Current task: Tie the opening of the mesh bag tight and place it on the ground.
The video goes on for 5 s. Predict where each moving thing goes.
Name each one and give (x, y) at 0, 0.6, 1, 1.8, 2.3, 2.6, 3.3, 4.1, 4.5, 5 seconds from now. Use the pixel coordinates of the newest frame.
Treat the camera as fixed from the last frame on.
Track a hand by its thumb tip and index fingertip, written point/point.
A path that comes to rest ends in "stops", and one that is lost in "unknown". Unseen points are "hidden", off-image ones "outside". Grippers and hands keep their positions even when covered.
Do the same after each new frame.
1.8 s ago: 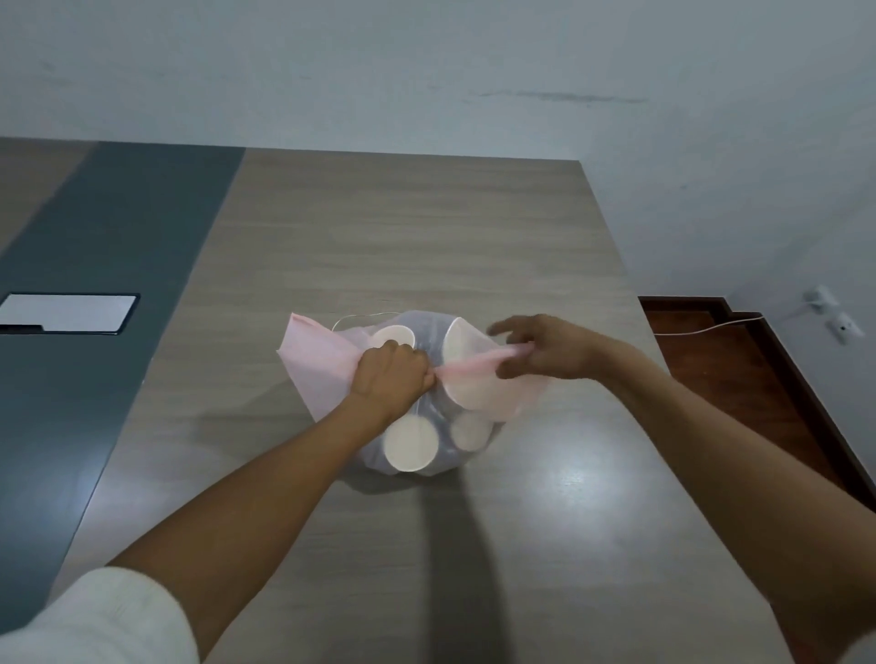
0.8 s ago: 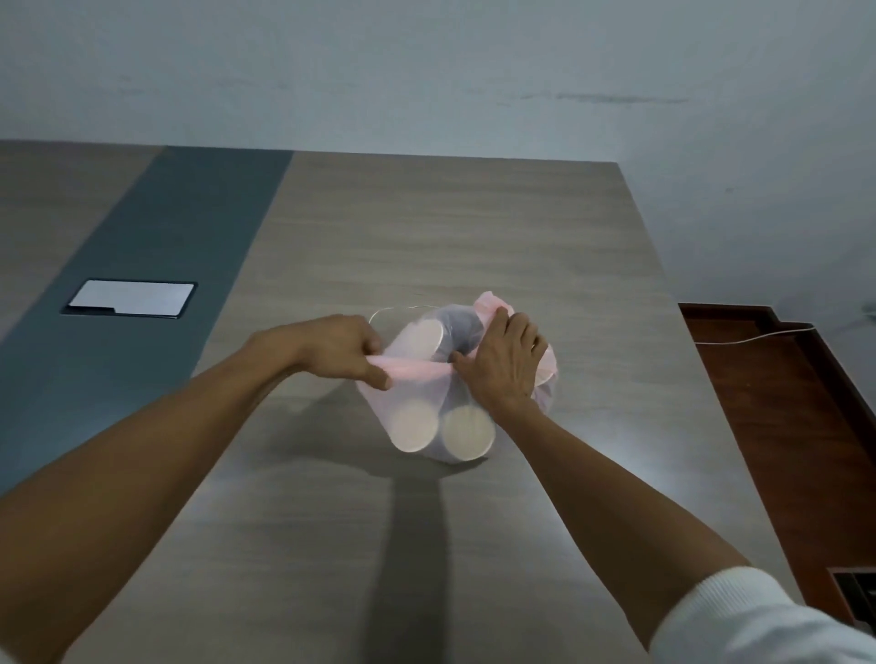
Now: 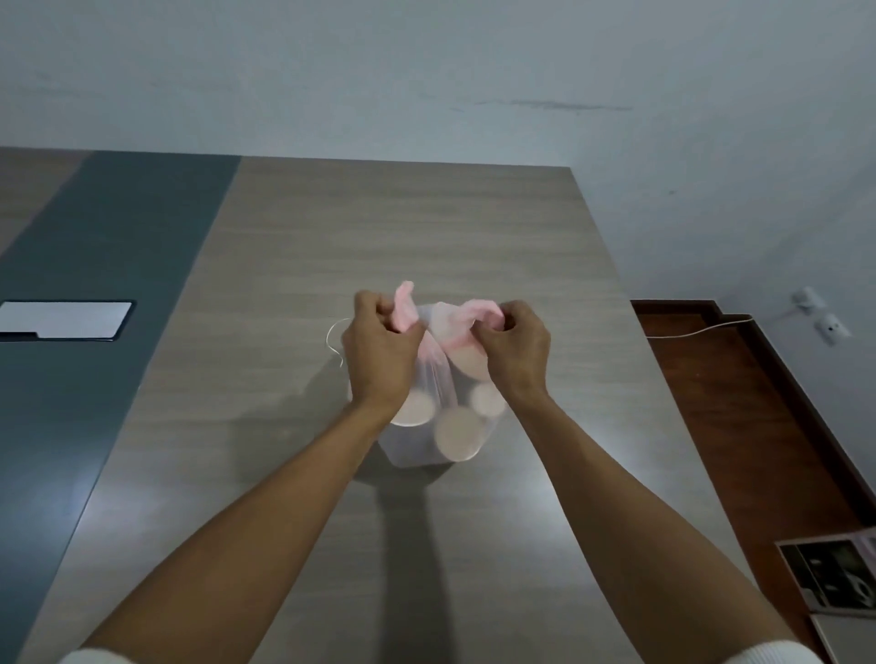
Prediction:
pink translucent bag of cups: (434, 387) (436, 395) (435, 404) (444, 422) (446, 430) (452, 415) (443, 416) (450, 428) (449, 423) (436, 419)
left hand: (418, 323)/(392, 316) (438, 330)/(449, 299) (454, 328)/(448, 321) (472, 320)/(465, 322) (435, 307)/(448, 310) (458, 348)/(473, 324) (437, 338)/(444, 359) (434, 339)/(424, 341) (430, 354)/(431, 353) (455, 362)/(452, 351)
right hand: (483, 327)/(494, 314) (478, 313)/(469, 305) (470, 324)/(483, 312) (456, 344)/(479, 325) (454, 325)/(451, 332) (470, 311)/(467, 323) (447, 363)/(454, 384) (461, 358)/(459, 351) (481, 350)/(470, 350) (468, 353)/(463, 362)

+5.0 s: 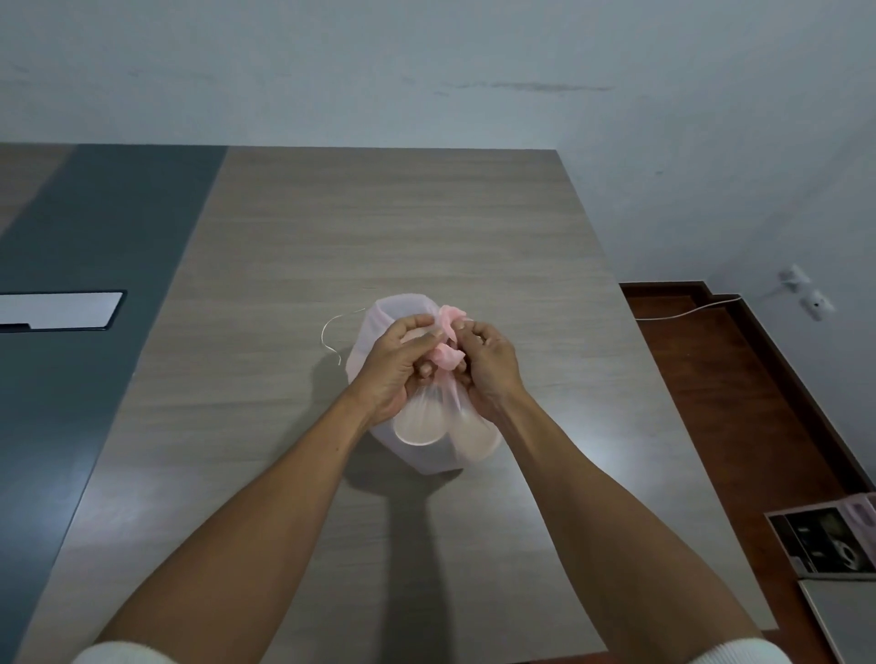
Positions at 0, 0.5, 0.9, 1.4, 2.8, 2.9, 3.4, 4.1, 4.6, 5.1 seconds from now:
pink translucent bag of cups: (424, 390) (420, 390) (418, 390) (419, 388) (418, 380) (421, 382) (522, 385) outside outside outside
left hand: (441, 334)/(438, 324) (424, 318)/(432, 320) (425, 316)/(440, 327) (422, 333)/(425, 352) (360, 340)/(329, 335) (364, 344)/(354, 338) (476, 334)/(470, 324) outside outside outside
right hand: (454, 326)/(449, 334) (436, 348)/(435, 324) (446, 309)/(445, 322) (454, 294)/(452, 298) (506, 356)/(523, 357) (502, 369)/(506, 375) (595, 392)/(589, 389) outside outside outside

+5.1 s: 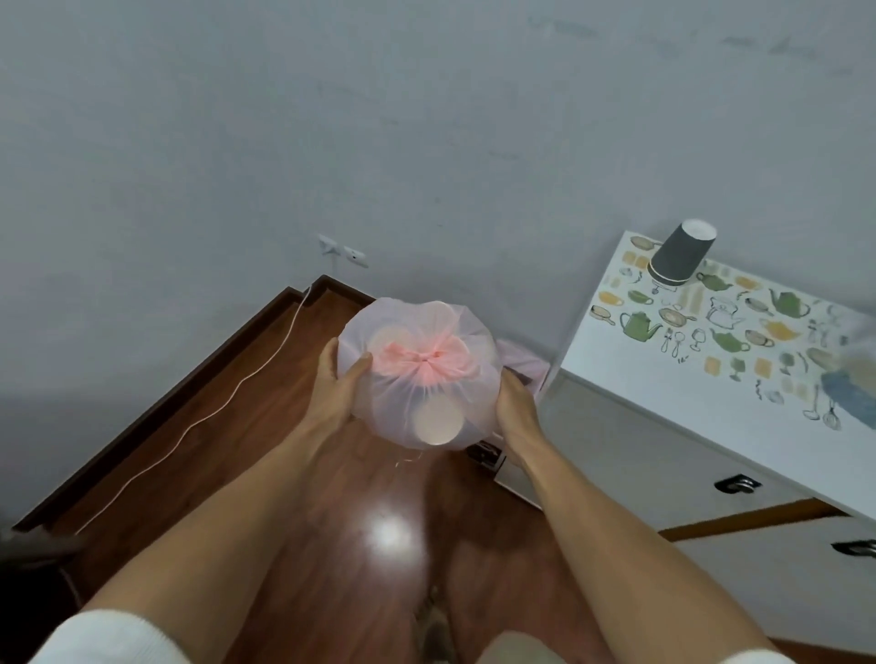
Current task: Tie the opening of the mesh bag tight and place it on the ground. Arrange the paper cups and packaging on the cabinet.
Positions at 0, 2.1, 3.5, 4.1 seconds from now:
pink translucent bag of cups: (420, 374) (423, 368) (448, 360) (448, 360)
left hand: (371, 354)/(339, 336) (405, 370)/(400, 367) (558, 291)/(548, 275) (775, 343)/(746, 322)
right hand: (488, 367)/(479, 365) (433, 375)/(447, 373) (630, 333)/(639, 319) outside

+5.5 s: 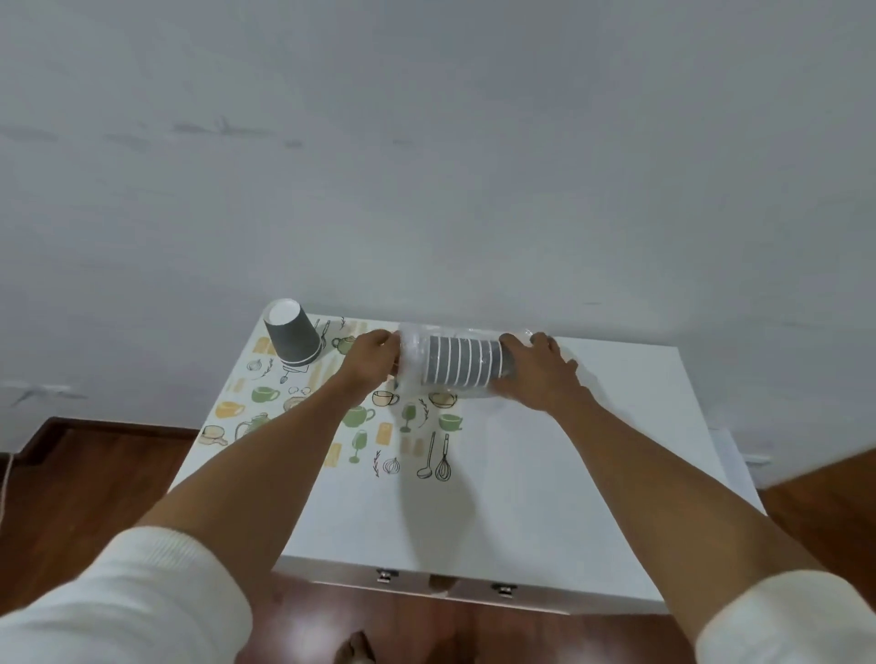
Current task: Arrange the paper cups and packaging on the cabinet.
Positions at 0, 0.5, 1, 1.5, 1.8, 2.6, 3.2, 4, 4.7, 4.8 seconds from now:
stack of gray paper cups: (446, 361) (445, 365) (432, 360) (403, 363) (400, 365) (378, 341) (229, 242) (218, 302) (175, 313) (175, 313)
stack of gray paper cups: (489, 363) (494, 371) (491, 368) (465, 373) (463, 373) (474, 359) (414, 342) (408, 366) stops
clear plastic cup sleeve: (463, 361) (463, 365) (470, 363) (458, 370) (457, 370) (465, 358) (399, 336) (392, 363) (418, 361) (422, 361)
left hand: (394, 339)/(396, 356) (400, 361)/(414, 361) (400, 356)/(405, 353) (386, 362)/(392, 357) (399, 366)/(394, 332) (379, 374)/(382, 331) (305, 289)/(287, 248) (292, 346)/(273, 304) (382, 358)/(379, 340) (384, 350)/(374, 333)
right hand: (491, 387)/(504, 351) (541, 383)/(535, 368) (555, 375)/(547, 361) (490, 402)/(481, 360) (479, 417)/(478, 344) (459, 380)/(472, 341) (379, 368)/(415, 328) (401, 403)/(407, 327) (447, 392)/(447, 358) (456, 377)/(453, 359)

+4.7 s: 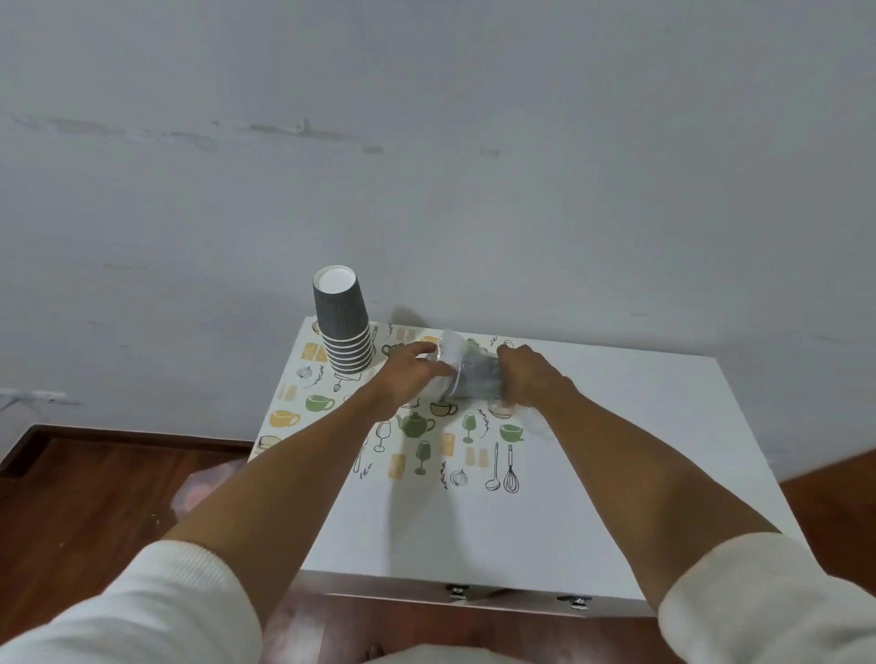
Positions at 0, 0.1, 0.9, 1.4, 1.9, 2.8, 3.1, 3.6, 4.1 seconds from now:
stack of gray paper cups: (474, 374) (472, 373) (451, 355) (335, 207) (336, 278) stops
clear plastic cup sleeve: (471, 370) (475, 370) (488, 367) (454, 362) (454, 365) (479, 386) (496, 371) (484, 351) (437, 417)
left hand: (453, 369)/(442, 349) (454, 360)/(435, 342) (449, 378)/(424, 341) (373, 249)/(318, 215) (364, 314)/(331, 284) (448, 388)/(437, 381) (467, 354)/(450, 363) (455, 352)/(459, 334) (416, 365)/(436, 393)
right hand: (510, 403)/(507, 368) (518, 387)/(513, 369) (501, 368)/(500, 345) (478, 363)/(476, 343) (461, 391)/(470, 335) (509, 406)/(488, 377) (493, 365)/(502, 351) (506, 355)/(513, 341) (495, 404)/(474, 394)

